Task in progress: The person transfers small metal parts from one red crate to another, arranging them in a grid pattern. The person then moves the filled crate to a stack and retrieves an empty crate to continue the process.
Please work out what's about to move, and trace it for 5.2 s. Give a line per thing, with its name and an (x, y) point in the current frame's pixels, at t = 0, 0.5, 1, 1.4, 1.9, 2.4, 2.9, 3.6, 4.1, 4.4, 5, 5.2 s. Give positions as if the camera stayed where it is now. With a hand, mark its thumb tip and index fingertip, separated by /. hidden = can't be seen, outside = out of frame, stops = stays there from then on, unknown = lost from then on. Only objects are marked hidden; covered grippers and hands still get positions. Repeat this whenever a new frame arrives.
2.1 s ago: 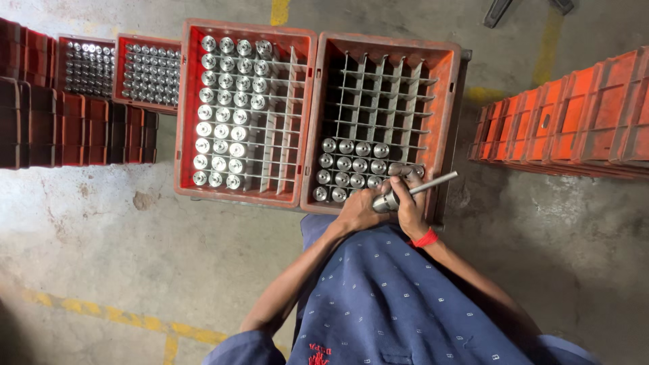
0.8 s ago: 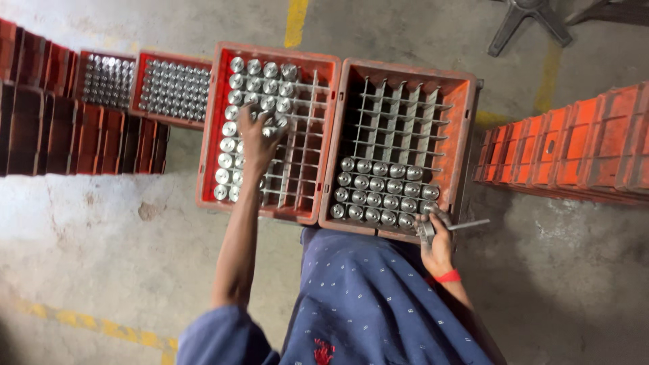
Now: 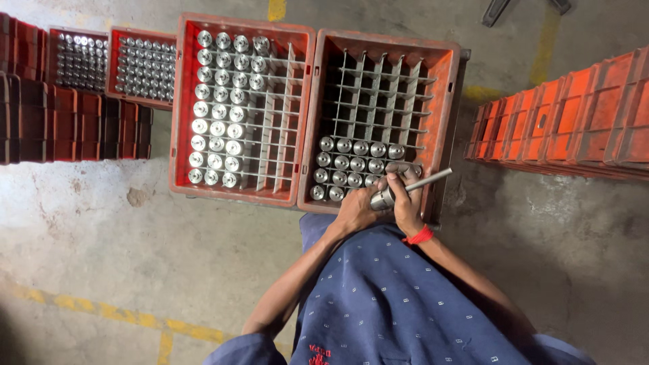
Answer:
metal gauge tool with rod handle: (408, 189) (472, 180) (457, 206) (435, 207) (406, 182) (406, 182) (438, 185) (432, 212) (404, 189) (396, 184) (412, 181) (457, 175)
shiny metal cylinder: (378, 202) (402, 159) (416, 155) stops
shiny metal cylinder: (258, 82) (258, 82) (258, 82) (259, 85) (346, 183) (377, 202) (326, 127) stops
shiny metal cylinder: (260, 64) (260, 64) (260, 64) (260, 64) (260, 64) (260, 64) (260, 64) (258, 64) (331, 178) (365, 206) (383, 200) (355, 164)
left hand: (389, 215)/(383, 196) (387, 182)/(398, 148) (288, 111)/(283, 96) (277, 88)/(258, 73) (358, 192)/(353, 180) (390, 217)/(380, 199) (326, 144)/(335, 121) (279, 69)/(259, 52) (351, 183)/(347, 171) (378, 218)/(372, 202) (393, 218)/(386, 203) (369, 174)/(354, 154)
right hand: (388, 174)/(386, 170) (462, 165)/(462, 159) (446, 191)/(446, 185) (422, 193)/(422, 187) (388, 171)/(387, 165) (388, 176)/(387, 171) (424, 172)/(425, 167) (421, 197)/(420, 192) (385, 180)/(384, 174) (375, 176)/(374, 170) (394, 173)/(393, 168) (447, 160)/(448, 153)

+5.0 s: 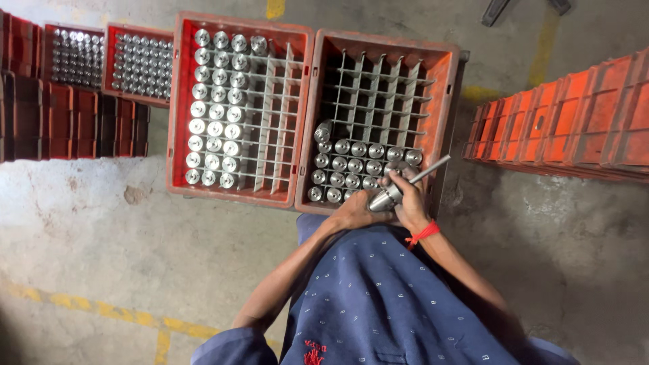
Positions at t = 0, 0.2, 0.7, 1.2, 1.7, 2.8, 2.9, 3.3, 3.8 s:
metal gauge tool with rod handle: (410, 182) (455, 177) (452, 208) (444, 227) (416, 201) (442, 188) (437, 192) (436, 204) (420, 202)
shiny metal cylinder: (380, 202) (353, 166) (326, 119) stops
shiny metal cylinder: (259, 45) (259, 45) (259, 45) (261, 46) (318, 161) (329, 91) (331, 92) (330, 106) (330, 106)
left hand: (390, 219)/(383, 203) (367, 175)/(352, 155) (316, 111)/(319, 98) (281, 45)/(266, 34) (343, 167)/(337, 164) (340, 96)/(342, 71) (328, 104)/(340, 86) (253, 174)/(237, 154) (234, 176)/(218, 164)
right hand: (392, 174)/(391, 169) (445, 161)/(446, 155) (440, 192)/(441, 188) (435, 211)/(436, 206) (399, 190)/(399, 182) (430, 173)/(430, 168) (424, 179)/(423, 174) (423, 191)/(423, 185) (404, 191)/(402, 185)

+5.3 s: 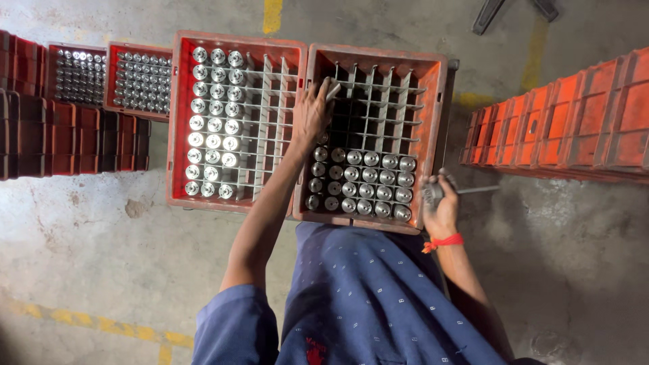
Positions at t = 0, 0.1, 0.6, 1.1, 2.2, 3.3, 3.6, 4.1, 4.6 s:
metal gauge tool with rod handle: (451, 193) (440, 195) (434, 211) (421, 212) (426, 196) (430, 203) (423, 198) (401, 192) (402, 194)
shiny metal cylinder: (226, 191) (226, 191) (230, 190) (214, 196) (389, 212) (328, 67) stops
shiny metal cylinder: (208, 189) (208, 189) (208, 189) (208, 189) (208, 189) (208, 189) (208, 191) (309, 174) (378, 207)
left hand: (330, 105)/(330, 76) (321, 96)/(331, 74) (245, 185)/(228, 177) (221, 202)/(209, 191) (393, 230)/(387, 210) (232, 183)/(209, 174) (232, 181)/(213, 183) (328, 176)/(319, 173) (382, 218)/(375, 195)
right hand: (442, 176)/(442, 172) (428, 179)/(428, 175) (421, 198)/(421, 193) (405, 202)/(403, 196) (410, 182)/(410, 177) (416, 192)/(415, 188) (407, 190)/(405, 185) (384, 184)/(383, 178) (384, 182)/(383, 177)

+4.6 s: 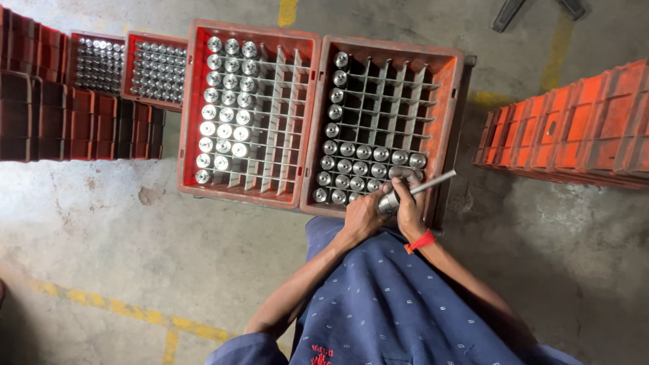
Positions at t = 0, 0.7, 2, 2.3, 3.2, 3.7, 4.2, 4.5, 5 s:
metal gauge tool with rod handle: (411, 192) (441, 194) (400, 190) (415, 186) (440, 201) (422, 204) (409, 187) (411, 193) (450, 193)
shiny metal cylinder: (386, 204) (350, 133) stops
shiny metal cylinder: (204, 160) (204, 160) (370, 207) (381, 205) (367, 136) stops
shiny metal cylinder: (202, 176) (202, 176) (202, 176) (202, 176) (202, 176) (188, 183) (371, 206) (383, 209) (382, 139)
left hand: (389, 215)/(384, 191) (330, 161)/(338, 142) (369, 217)/(371, 195) (390, 216)/(380, 194) (216, 178)/(204, 168) (193, 183)/(179, 175) (377, 220)/(375, 203) (389, 226)/(386, 211) (363, 157)/(384, 135)
right hand: (394, 179)/(392, 174) (427, 180)/(427, 175) (383, 178)/(383, 173) (402, 175)/(400, 169) (426, 188)/(426, 184) (407, 195)/(404, 189) (391, 176)/(391, 170) (392, 183)/(391, 178) (437, 177)/(438, 173)

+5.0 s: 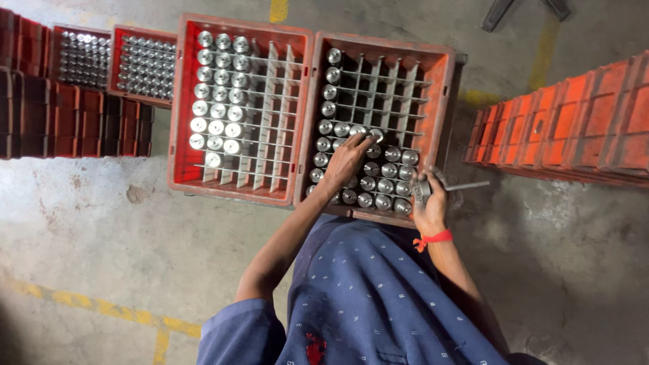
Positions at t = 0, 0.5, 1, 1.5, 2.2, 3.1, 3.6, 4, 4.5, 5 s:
metal gauge tool with rod handle: (441, 190) (427, 196) (409, 198) (401, 196) (468, 179) (426, 192) (400, 186) (403, 190) (455, 183) (438, 200)
shiny metal cylinder: (212, 159) (217, 160) (245, 159) (372, 208) (390, 149) (395, 138) stops
shiny metal cylinder: (230, 147) (230, 147) (230, 147) (230, 147) (230, 147) (233, 148) (331, 185) (380, 205) (405, 144) (414, 140)
left hand: (356, 154)/(376, 132) (221, 161)/(211, 147) (276, 157)/(270, 159) (380, 222)/(377, 205) (377, 166)/(386, 139) (247, 150)/(230, 137) (346, 190)/(338, 170) (387, 221)/(381, 200) (386, 161)/(405, 132) (239, 152)/(221, 130)
right hand: (429, 174)/(429, 170) (414, 183)/(415, 179) (393, 189)/(392, 182) (384, 182)/(380, 178) (460, 163)/(463, 157) (414, 181)/(414, 177) (382, 174)/(380, 169) (385, 180)/(382, 175) (444, 168)/(444, 163) (425, 188)/(424, 182)

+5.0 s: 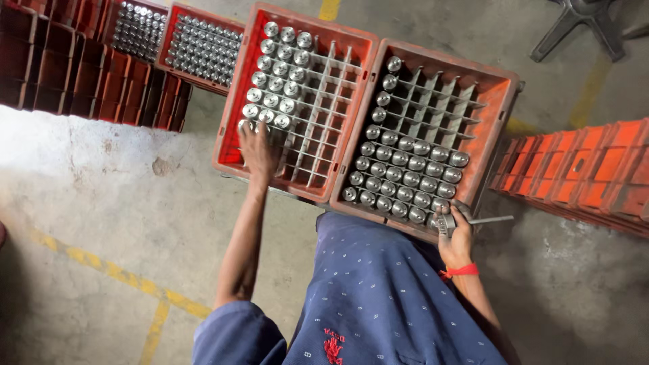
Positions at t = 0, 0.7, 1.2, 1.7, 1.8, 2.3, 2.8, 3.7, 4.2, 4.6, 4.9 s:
metal gauge tool with rod handle: (464, 222) (431, 203) (435, 205) (477, 205) (466, 207) (454, 214) (434, 206) (483, 197) (466, 215) (451, 212) (443, 219)
shiny metal cylinder: (264, 132) (351, 174) (410, 217) (388, 122) (395, 122) stops
shiny metal cylinder: (245, 126) (245, 126) (245, 126) (245, 126) (245, 126) (247, 127) (306, 150) (397, 169) (410, 127) stops
shiny metal cylinder: (282, 121) (282, 121) (282, 121) (282, 121) (282, 121) (282, 121) (282, 121) (282, 121) (282, 121) (282, 122) (284, 142)
left hand: (276, 143)/(263, 119) (364, 179)/(359, 174) (414, 235)/(409, 216) (366, 133)/(389, 109) (374, 132)/(393, 109) (258, 135)/(241, 116) (328, 150)/(326, 153) (405, 181)/(390, 157) (362, 141)/(367, 129) (291, 130)/(279, 111) (300, 150)/(279, 128)
right hand: (453, 208)/(453, 202) (416, 191)/(416, 185) (416, 194)/(414, 188) (465, 188)/(467, 185) (455, 192)/(457, 187) (442, 201)/(443, 196) (418, 196)/(417, 189) (471, 181)/(472, 176) (453, 200)/(454, 195) (439, 200)/(440, 195) (429, 207)/(428, 201)

